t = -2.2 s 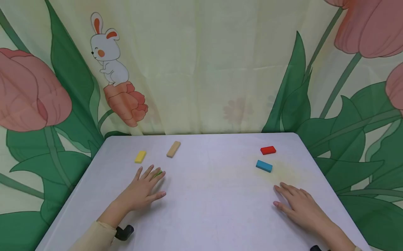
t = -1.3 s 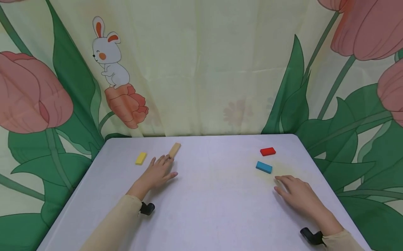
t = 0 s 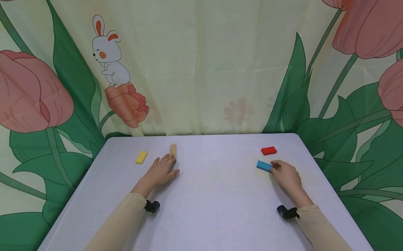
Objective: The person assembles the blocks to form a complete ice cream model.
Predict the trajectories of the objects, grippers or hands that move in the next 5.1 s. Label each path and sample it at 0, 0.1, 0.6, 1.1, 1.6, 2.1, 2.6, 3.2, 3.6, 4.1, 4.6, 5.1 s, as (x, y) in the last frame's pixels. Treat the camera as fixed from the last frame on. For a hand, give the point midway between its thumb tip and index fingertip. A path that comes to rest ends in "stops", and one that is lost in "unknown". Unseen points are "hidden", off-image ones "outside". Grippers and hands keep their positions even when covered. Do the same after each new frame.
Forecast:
plain wooden block: (173, 151) (173, 152) (175, 159) (183, 167) (192, 180) (201, 188) (207, 195) (213, 199) (216, 201) stops
blue block: (264, 166) (264, 166) (264, 166) (265, 166) (265, 165) (264, 166) (262, 166) (250, 165) (241, 167) (230, 169) (222, 172) (217, 175)
left hand: (178, 165) (179, 166) (181, 171) (186, 179) (196, 191) (204, 200) (210, 207) (217, 212) (220, 214) (222, 215) stops
right hand: (276, 167) (275, 167) (275, 167) (275, 167) (275, 167) (275, 167) (273, 167) (260, 165) (250, 166) (239, 167) (230, 170) (225, 173)

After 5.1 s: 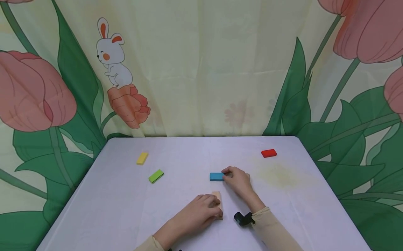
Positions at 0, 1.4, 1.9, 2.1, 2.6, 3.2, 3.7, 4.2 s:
blue block: (217, 177) (215, 177) (214, 180) (214, 182) (215, 185) (215, 188) stops
left hand: (222, 219) (209, 175) (208, 179) (208, 180) (209, 184) unknown
right hand: (225, 175) (230, 172) (229, 174) (229, 176) (229, 180) (228, 184) (222, 189) (219, 202)

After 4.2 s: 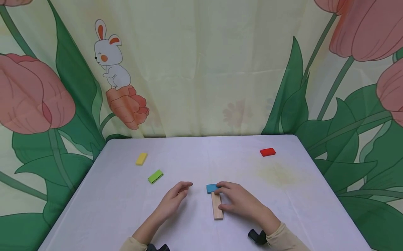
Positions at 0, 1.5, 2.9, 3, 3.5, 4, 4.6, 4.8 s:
green block: (156, 176) (155, 175) (160, 174) (162, 173) (171, 171) (181, 169) (190, 170) (193, 170)
left hand: (192, 188) (154, 179) (157, 179) (158, 178) (168, 176) (179, 173) (188, 173) (191, 174)

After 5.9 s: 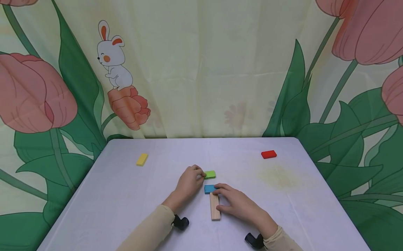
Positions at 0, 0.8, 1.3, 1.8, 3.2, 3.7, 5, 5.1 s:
left hand: (206, 178) (206, 176) (203, 175) (205, 176) (209, 186) (219, 202) (219, 208) (220, 208)
right hand: (216, 202) (216, 202) (221, 181) (222, 180) (224, 185) (226, 184) (259, 164) (264, 161)

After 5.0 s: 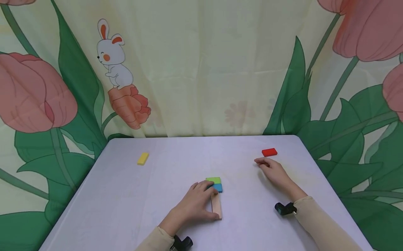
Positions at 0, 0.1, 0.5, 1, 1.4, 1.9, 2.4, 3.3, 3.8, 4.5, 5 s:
red block: (269, 152) (269, 152) (269, 152) (269, 152) (269, 152) (268, 153) (267, 154) (259, 157) (253, 159) (245, 160) (241, 160)
right hand: (260, 163) (265, 160) (280, 151) (282, 149) (278, 151) (278, 152) (276, 153) (268, 156) (262, 157) (254, 159) (248, 159)

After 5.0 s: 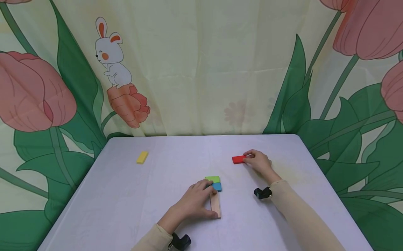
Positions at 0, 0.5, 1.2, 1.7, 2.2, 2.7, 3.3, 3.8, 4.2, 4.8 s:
red block: (239, 159) (232, 160) (224, 163) (219, 164) (215, 165) (213, 167) (213, 167) (212, 167) (212, 168) (211, 171)
right hand: (247, 158) (240, 159) (231, 161) (226, 162) (222, 164) (220, 166) (226, 161) (224, 165) (223, 166) (223, 170)

